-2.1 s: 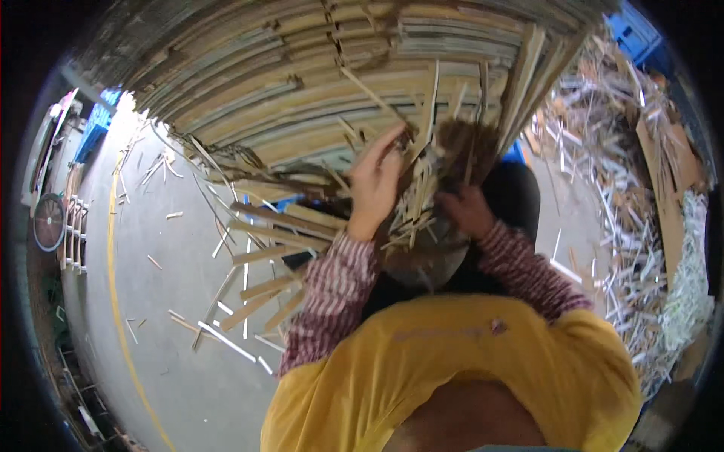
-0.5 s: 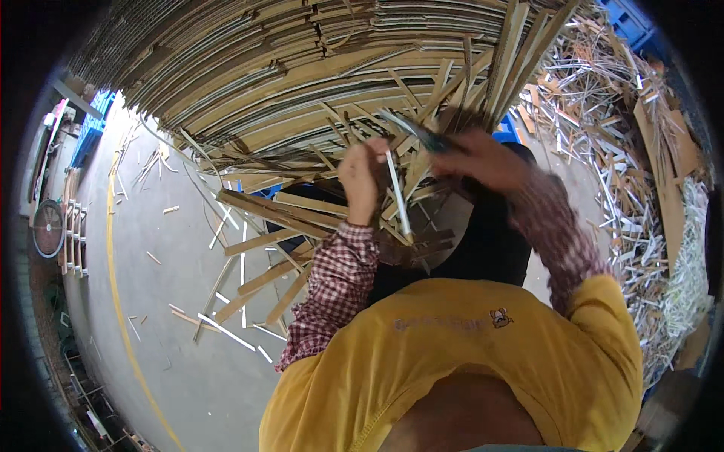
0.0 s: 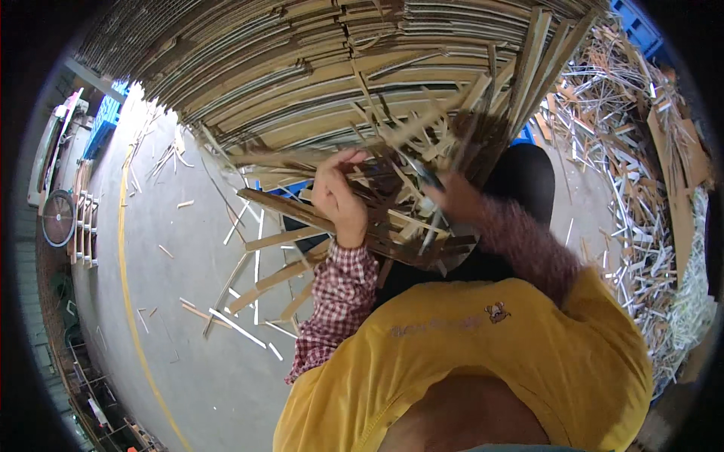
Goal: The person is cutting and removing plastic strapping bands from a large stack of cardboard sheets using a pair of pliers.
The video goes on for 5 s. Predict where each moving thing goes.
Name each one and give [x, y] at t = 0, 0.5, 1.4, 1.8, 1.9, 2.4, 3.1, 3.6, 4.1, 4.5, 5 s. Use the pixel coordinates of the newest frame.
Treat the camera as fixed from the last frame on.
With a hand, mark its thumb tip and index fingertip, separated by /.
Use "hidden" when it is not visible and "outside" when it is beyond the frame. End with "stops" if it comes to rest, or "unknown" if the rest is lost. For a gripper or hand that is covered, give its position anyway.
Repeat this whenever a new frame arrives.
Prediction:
green-handled pliers: [425, 175] [460, 167] [385, 108] [383, 108] [383, 108] [381, 108] [375, 113] [388, 187] [388, 109] [458, 213] [382, 129]
left hand: [329, 162]/[349, 147] [379, 134]/[383, 123] [364, 99]/[381, 91] [409, 135]/[410, 131] [441, 176]/[438, 168] [351, 120]/[358, 108] [359, 100]/[367, 100] [361, 127]/[357, 115] [352, 133]/[360, 135] [345, 134]/[362, 127] [341, 134]/[354, 116]
right hand: [416, 186]/[429, 183] [474, 190]/[469, 177] [374, 100]/[392, 118] [396, 146]/[406, 144] [424, 182]/[424, 168] [378, 114]/[383, 126] [371, 100]/[371, 117] [379, 175]/[390, 193] [384, 112]/[390, 135] [443, 219]/[440, 201] [377, 125]/[379, 143]

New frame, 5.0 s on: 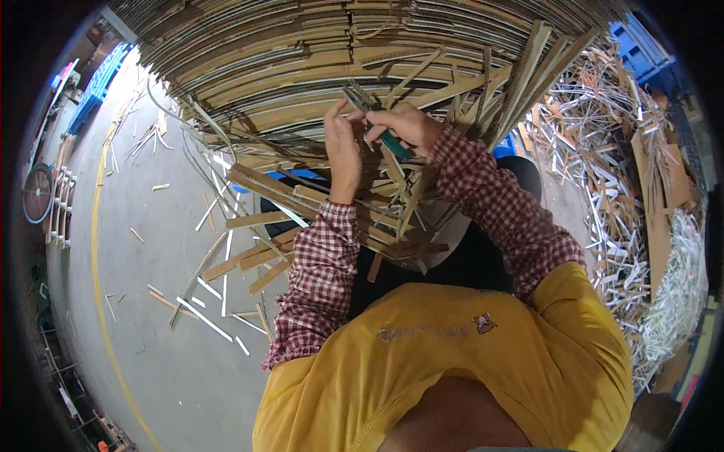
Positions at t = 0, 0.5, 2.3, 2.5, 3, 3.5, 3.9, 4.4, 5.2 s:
green-handled pliers: [373, 120] [412, 209] [474, 158] [441, 139] [375, 105] [373, 104] [439, 241] [386, 112] [374, 106]
bunch of cardboard offcut strips: [398, 203] [398, 203] [459, 194] [394, 220] stops
left hand: [332, 120]/[346, 105] [381, 175]/[375, 179] [471, 215]/[468, 208] [398, 152]/[398, 151] [367, 106]/[371, 94] [368, 95]/[377, 91] [434, 167]/[431, 145] [364, 119]/[365, 116] [364, 101]/[370, 91]
right hand: [369, 114]/[368, 133] [403, 220]/[403, 186] [471, 171]/[479, 164] [441, 147]/[437, 153] [371, 103]/[389, 124] [367, 107]/[377, 121] [434, 228]/[435, 220] [378, 117]/[385, 130] [373, 102]/[385, 121]

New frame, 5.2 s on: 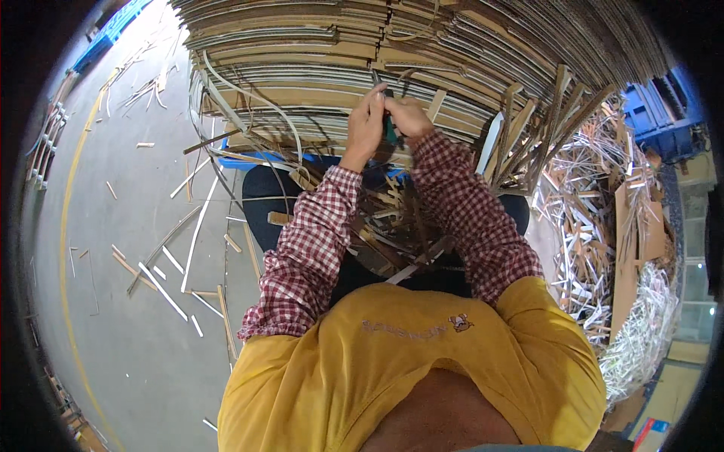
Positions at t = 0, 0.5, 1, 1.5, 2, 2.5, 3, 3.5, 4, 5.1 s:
green-handled pliers: [385, 106] [438, 185] [431, 199] [374, 173] [390, 111] [376, 105] [447, 211] [424, 263] [384, 122] [414, 236]
left hand: [379, 98]/[386, 91] [425, 198]/[427, 172] [377, 188]/[368, 187] [349, 156]/[353, 152] [377, 109]/[377, 98] [388, 101]/[389, 98] [447, 218]/[447, 200] [408, 216]/[409, 191] [377, 124]/[375, 111] [428, 203]/[428, 193]
right hand: [384, 102]/[392, 124] [426, 202]/[430, 195] [431, 210]/[435, 219] [369, 182]/[370, 181] [389, 111]/[385, 124] [378, 106]/[378, 119] [433, 221]/[431, 221] [426, 273]/[428, 268] [379, 126]/[379, 139] [404, 246]/[403, 250]

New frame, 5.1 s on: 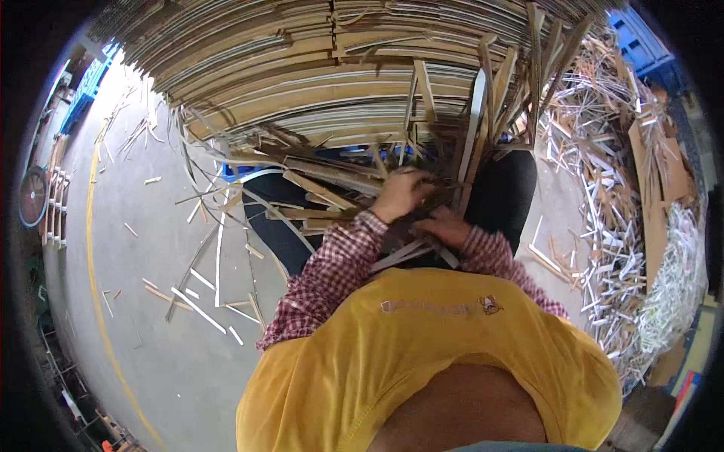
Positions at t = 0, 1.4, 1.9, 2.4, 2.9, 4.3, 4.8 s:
green-handled pliers: [423, 212] [348, 101] [370, 204] [353, 102] [373, 128] [438, 201] [406, 154]
left hand: [428, 178]/[427, 168] [339, 98]/[346, 91] [368, 135]/[368, 127] [348, 99]/[352, 92] [361, 106]/[348, 105] [371, 173]/[373, 192] [361, 195]/[354, 190]
right hand: [415, 225]/[416, 229] [342, 97]/[347, 115] [368, 161]/[367, 170] [349, 97]/[361, 119] [369, 136]/[371, 142] [435, 214]/[438, 217] [415, 176]/[420, 177]

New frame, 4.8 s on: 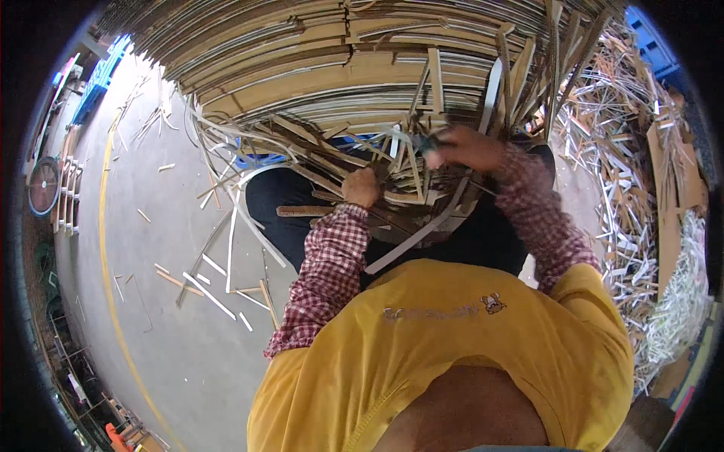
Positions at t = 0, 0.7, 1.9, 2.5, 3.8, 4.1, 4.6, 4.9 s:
green-handled pliers: [423, 144] [427, 189] [409, 189] [383, 115] [388, 106] [381, 103] [412, 177] [402, 144]
left hand: [376, 184]/[369, 179] [390, 150]/[389, 149] [419, 174]/[417, 167] [369, 118]/[367, 112] [373, 104]/[371, 97] [368, 104]/[369, 95] [359, 120]/[365, 127] [368, 115]/[365, 107]
right hand: [431, 166]/[436, 168] [429, 201]/[442, 207] [397, 174]/[397, 157] [376, 120]/[391, 135] [380, 108]/[392, 115] [378, 109]/[373, 105] [410, 183]/[419, 192] [399, 150]/[415, 156]

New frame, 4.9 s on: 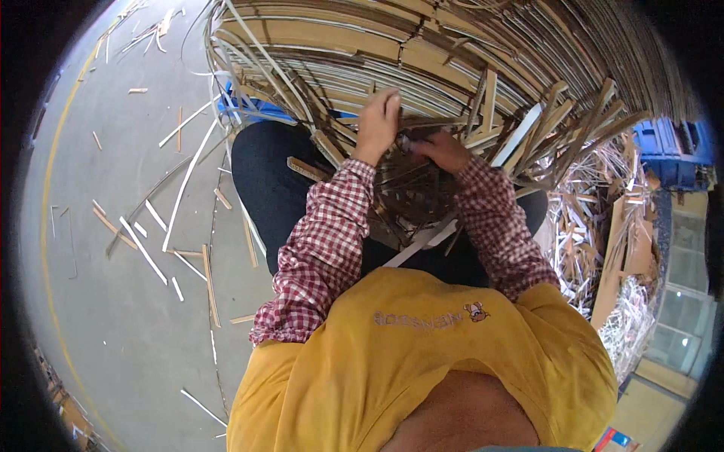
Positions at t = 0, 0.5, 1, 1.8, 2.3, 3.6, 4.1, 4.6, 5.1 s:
green-handled pliers: [412, 141] [411, 103] [415, 98] [412, 97] [441, 155] [442, 138] [405, 97] [413, 143] [405, 99]
left hand: [398, 101]/[394, 92] [401, 90]/[400, 80] [405, 87]/[415, 82] [407, 85]/[412, 78] [399, 102]/[395, 99] [393, 105]/[391, 107] [402, 95]/[405, 89] [381, 92]/[382, 97] [401, 94]/[406, 90]
right hand: [408, 146]/[418, 158] [410, 97]/[405, 111] [415, 85]/[408, 97] [404, 94]/[411, 105] [433, 150]/[433, 163] [448, 145]/[451, 165] [405, 97]/[402, 112] [404, 153]/[402, 165] [395, 105]/[402, 115]

